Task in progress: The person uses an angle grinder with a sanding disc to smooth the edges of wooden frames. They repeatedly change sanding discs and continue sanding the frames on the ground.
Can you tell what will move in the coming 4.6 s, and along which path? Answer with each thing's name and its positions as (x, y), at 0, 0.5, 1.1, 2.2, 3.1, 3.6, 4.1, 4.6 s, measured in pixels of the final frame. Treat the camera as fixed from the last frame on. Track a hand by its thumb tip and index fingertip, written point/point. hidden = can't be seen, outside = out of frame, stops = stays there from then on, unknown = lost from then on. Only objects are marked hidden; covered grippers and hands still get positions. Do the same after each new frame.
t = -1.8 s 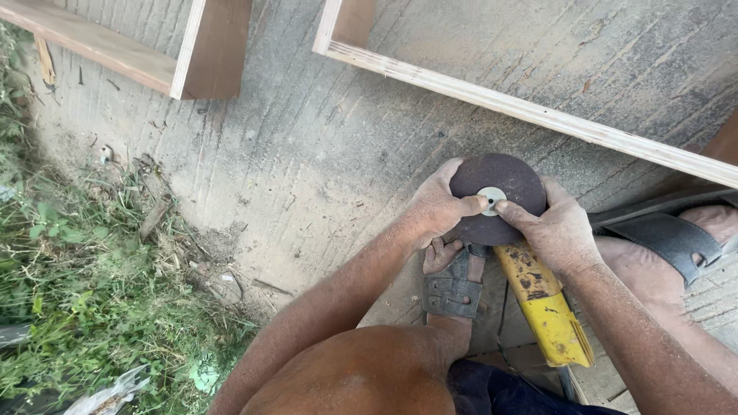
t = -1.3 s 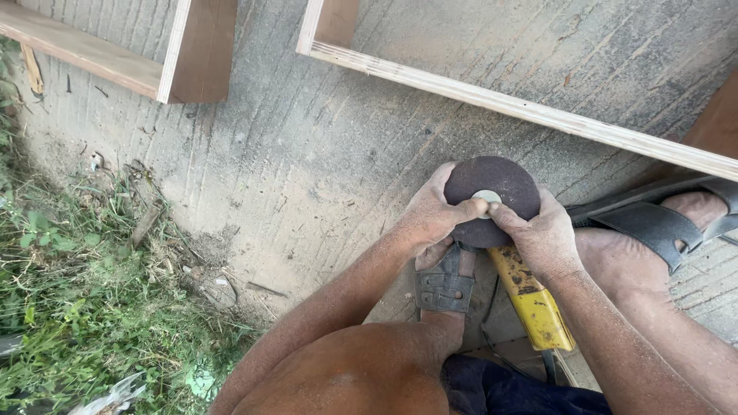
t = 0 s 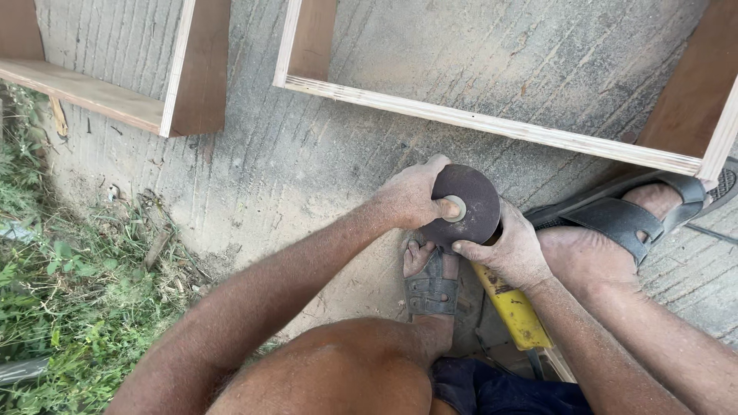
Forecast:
yellow angle grinder: (500, 284) (493, 283) (488, 281) (487, 285) (487, 291) (486, 276) (484, 282) (490, 279)
left hand: (460, 213)/(445, 172) (456, 216)/(468, 172) (447, 213)/(482, 185) (468, 204)/(449, 152) (465, 206)/(452, 160) (453, 214)/(487, 162) (456, 207)/(442, 161) (454, 211)/(421, 198)
right hand: (456, 247)/(481, 203) (456, 238)/(480, 197) (464, 218)/(480, 193) (464, 211)/(487, 193) (448, 233)/(479, 203) (497, 199)/(492, 185) (476, 203)/(486, 185) (466, 217)/(466, 196)

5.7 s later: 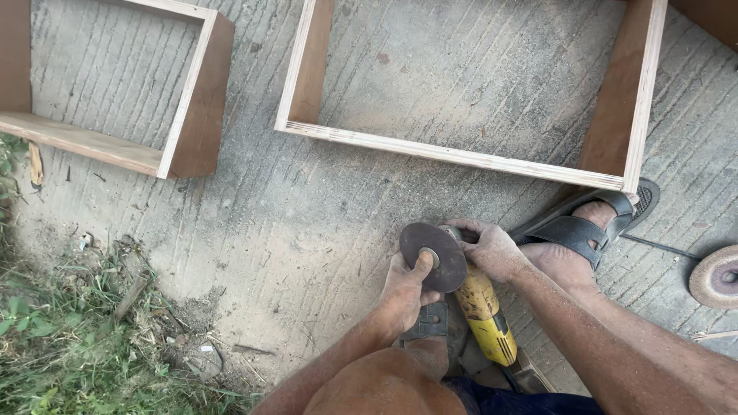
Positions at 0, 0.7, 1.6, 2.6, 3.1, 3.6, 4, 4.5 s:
dark sanding disc with metal center nut: (431, 257) (442, 253) (446, 257) (428, 253) (432, 252) (434, 253) (428, 253) (423, 251)
left hand: (429, 250)/(423, 251) (435, 251)/(459, 272) (445, 265)/(430, 228) (425, 259)/(433, 224) (440, 255)/(418, 234) (431, 248)/(445, 269) (427, 251)/(441, 270) (423, 247)/(434, 261)
right hand: (451, 246)/(447, 228) (464, 246)/(466, 228) (467, 250)/(466, 235) (440, 260)/(452, 225) (451, 277)/(465, 236) (457, 279)/(464, 231) (453, 281)/(465, 227) (455, 264)/(476, 215)

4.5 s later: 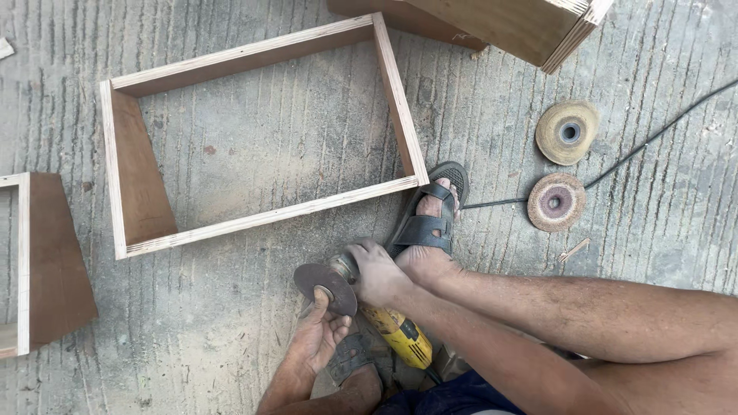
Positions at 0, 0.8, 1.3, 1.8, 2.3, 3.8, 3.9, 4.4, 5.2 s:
yellow angle grinder: (384, 316) (364, 304) (384, 323) (389, 324) (391, 329) (380, 313) (378, 312) (385, 316) (385, 316)
dark sanding disc with metal center nut: (325, 290) (325, 293) (353, 283) (351, 281) (278, 284) (242, 286) stops
orange backing pad: hidden hidden (372, 257) (373, 260) (364, 263) (278, 302) (278, 298) (360, 265) (370, 264)
left hand: (319, 289)/(341, 294) (323, 280)/(341, 286) (350, 269)/(351, 269) (351, 270)/(344, 257) (285, 275)/(280, 270) (260, 289)/(261, 279) (263, 285)/(263, 275) (346, 264)/(344, 257) (355, 265)/(349, 259)
right hand: (343, 293)/(345, 242) (365, 317)/(378, 258) (369, 324)/(395, 267) (380, 292)/(400, 242) (364, 306)/(380, 256) (374, 279)/(381, 243) (375, 274)/(376, 248) (398, 255)/(391, 244) (390, 255)/(394, 249)

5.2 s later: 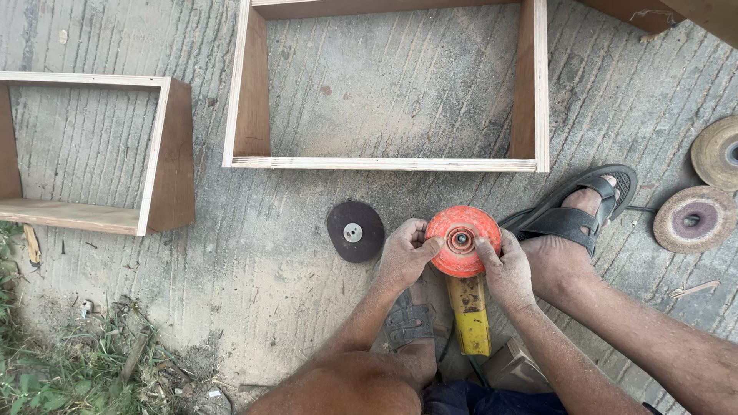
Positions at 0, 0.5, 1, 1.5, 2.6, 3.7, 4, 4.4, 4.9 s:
dark sanding disc with metal center nut: (355, 232) (355, 232) (350, 237) (368, 267) (480, 249) (475, 238) stops
left hand: (441, 239)/(434, 231) (395, 235)/(382, 224) (363, 241)/(331, 211) (368, 271)/(352, 254) (445, 249)/(424, 241) (446, 241)/(420, 237) (446, 243)/(419, 239) (445, 245)/(419, 236) (447, 241)/(431, 230)
right hand: (480, 238)/(481, 234) (485, 237)/(499, 216) (404, 308)/(400, 274) (407, 288)/(421, 250) (490, 254)/(504, 235) (473, 259)/(507, 212) (457, 288)/(500, 220) (457, 286)/(500, 222) (472, 265)/(502, 224)

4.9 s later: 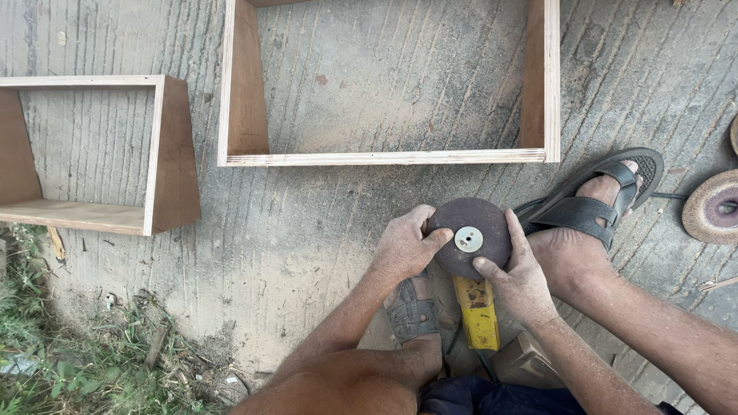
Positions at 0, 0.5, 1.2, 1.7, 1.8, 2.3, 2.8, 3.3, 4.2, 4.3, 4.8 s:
left hand: (452, 234)/(436, 222) (449, 233)/(433, 218) (467, 244)/(445, 211) (464, 239)/(442, 211) (464, 240)/(440, 212) (463, 238)/(435, 212) (466, 236)/(442, 216) (466, 227)/(443, 209) (459, 229)/(437, 213) (460, 230)/(438, 213) (457, 234)/(433, 197)
right hand: (478, 258)/(512, 214) (481, 246)/(486, 237) (481, 243)/(487, 236) (480, 245)/(486, 236) (480, 246)/(486, 237) (478, 249)/(489, 236) (471, 244)/(493, 225) (478, 231)/(497, 215) (467, 232)/(491, 217) (469, 232)/(490, 217) (461, 231)/(479, 216)

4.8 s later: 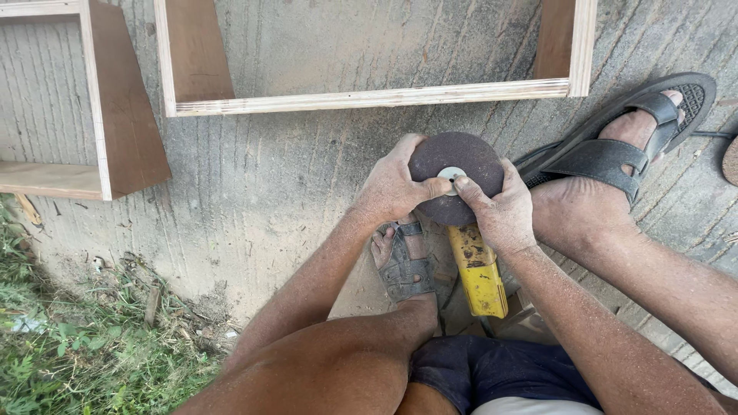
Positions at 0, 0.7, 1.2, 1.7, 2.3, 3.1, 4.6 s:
yellow angle grinder: (470, 252) (471, 250) (469, 247) (469, 248) (461, 251) (463, 268) outside
dark sanding disc with metal center nut: (454, 179) (460, 176) (453, 177) (457, 187) (442, 192) (434, 218) outside
left hand: (454, 185)/(427, 141) (456, 176)/(435, 134) (451, 177)/(423, 137) (455, 188)/(426, 147) (439, 191)/(413, 159) (425, 217)/(423, 187) outside/(526, 319)
right hand: (459, 180)/(479, 162) (476, 171)/(477, 156) (465, 189)/(467, 170) (461, 213)/(459, 176) (448, 220)/(456, 170) (463, 254)/(473, 196) (537, 386)/outside

